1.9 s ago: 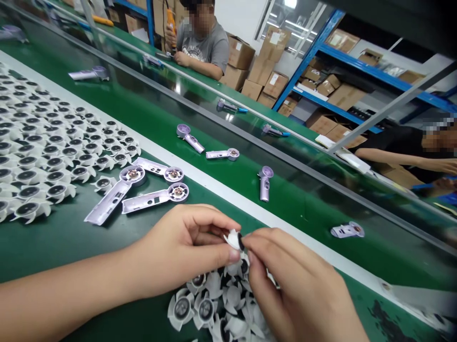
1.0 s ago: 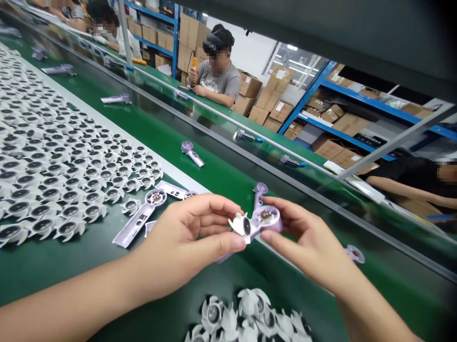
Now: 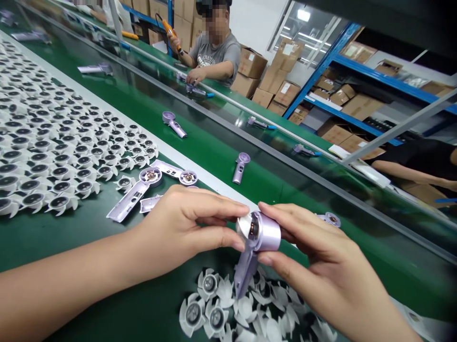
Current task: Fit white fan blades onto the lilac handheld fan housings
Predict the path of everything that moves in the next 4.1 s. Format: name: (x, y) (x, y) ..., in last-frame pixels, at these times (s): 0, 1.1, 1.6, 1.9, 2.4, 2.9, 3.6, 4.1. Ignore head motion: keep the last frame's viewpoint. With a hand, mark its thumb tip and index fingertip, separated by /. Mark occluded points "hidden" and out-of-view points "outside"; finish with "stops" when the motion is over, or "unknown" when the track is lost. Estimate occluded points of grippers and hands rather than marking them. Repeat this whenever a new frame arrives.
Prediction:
lilac fan housing: (254, 247) (248, 164) stops
white fan blade: hidden hidden (228, 227) (235, 223) (250, 252) (246, 248) (219, 190) (246, 226)
lilac fan housing: (328, 219) (328, 219) (328, 219) (328, 219) (328, 219) (328, 219) (289, 230) (262, 237)
right hand: (263, 252)/(258, 210) (360, 251)/(356, 255) outside unknown

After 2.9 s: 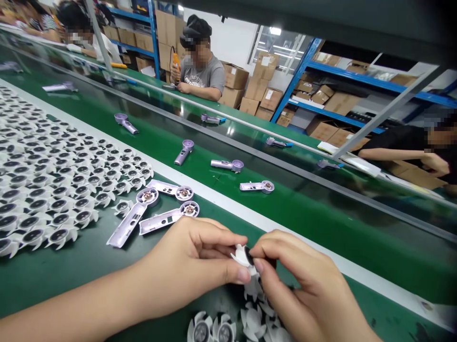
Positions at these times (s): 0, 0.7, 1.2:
white fan blade: (244, 258) (211, 205) (240, 236)
lilac fan housing: (257, 187) (260, 218) (263, 249)
left hand: (255, 279)/(258, 260) (214, 213)/(229, 209) (246, 253)/(241, 226)

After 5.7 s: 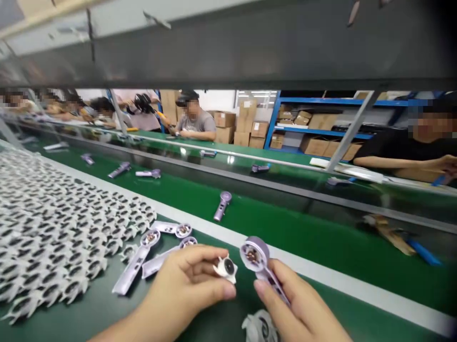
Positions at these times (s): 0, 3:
lilac fan housing: (263, 268) (286, 224)
left hand: (239, 293)/(229, 260) (226, 303)/(230, 284)
right hand: (256, 283)/(254, 273) outside

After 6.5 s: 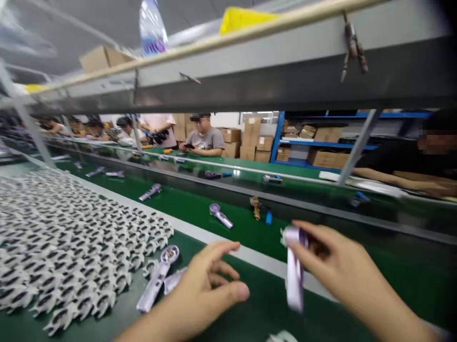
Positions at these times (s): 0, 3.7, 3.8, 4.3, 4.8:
lilac fan housing: (295, 264) (250, 216) stops
white fan blade: hidden (253, 286) (256, 288) (290, 270) (290, 281)
lilac fan housing: hidden (424, 265) (419, 264) (359, 277) (335, 293)
left hand: (244, 295)/(241, 256) (258, 285)/(250, 279) (261, 292)/(253, 280) (293, 272)/(281, 261) (307, 297)/(283, 272)
right hand: (301, 238)/(304, 231) (394, 254)/(416, 272) (399, 260)/(420, 282) (332, 287)/(326, 292) (328, 330)/(323, 326)

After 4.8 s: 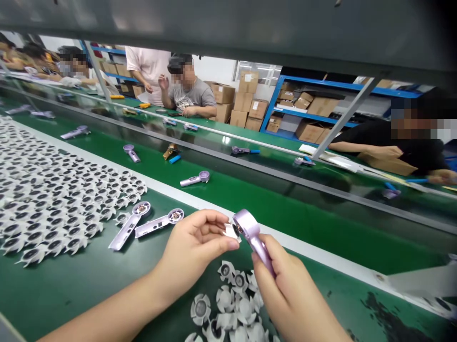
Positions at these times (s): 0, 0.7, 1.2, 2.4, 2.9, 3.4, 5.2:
white fan blade: (232, 231) (229, 237) (228, 239) hidden hidden hidden hidden
lilac fan housing: (255, 240) (252, 244) (254, 246) (292, 217) (210, 187) stops
white fan blade: hidden hidden hidden (225, 269) (224, 236) (233, 255) (221, 227)
left hand: (240, 242)/(229, 225) (239, 249)/(227, 231) (239, 256)/(227, 237) (223, 279)/(235, 266) (233, 245)/(227, 227) (240, 283)/(247, 243) (231, 237)/(225, 218)
right hand: (253, 260)/(251, 257) (248, 259)/(245, 260) (246, 268)/(245, 262) (297, 222)/(301, 224) unknown

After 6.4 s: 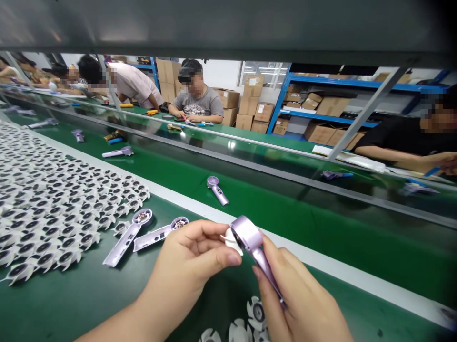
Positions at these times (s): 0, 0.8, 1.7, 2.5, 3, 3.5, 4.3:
lilac fan housing: (256, 250) (302, 221) (267, 209) stops
white fan blade: hidden (269, 318) (254, 261) (253, 300) (231, 262) (215, 240) (241, 276)
lilac fan housing: (160, 234) (160, 234) (160, 234) (160, 234) (160, 234) (189, 250) (260, 291)
left hand: (240, 252)/(232, 235) (255, 315)/(277, 307) (264, 282)/(258, 259) (249, 310)/(246, 303) (252, 295)/(231, 264) (230, 271)/(218, 237) (257, 330)/(259, 262)
right hand: (261, 272)/(257, 235) (316, 235)/(321, 225) (406, 341)/outside (267, 301)/(263, 308) unknown

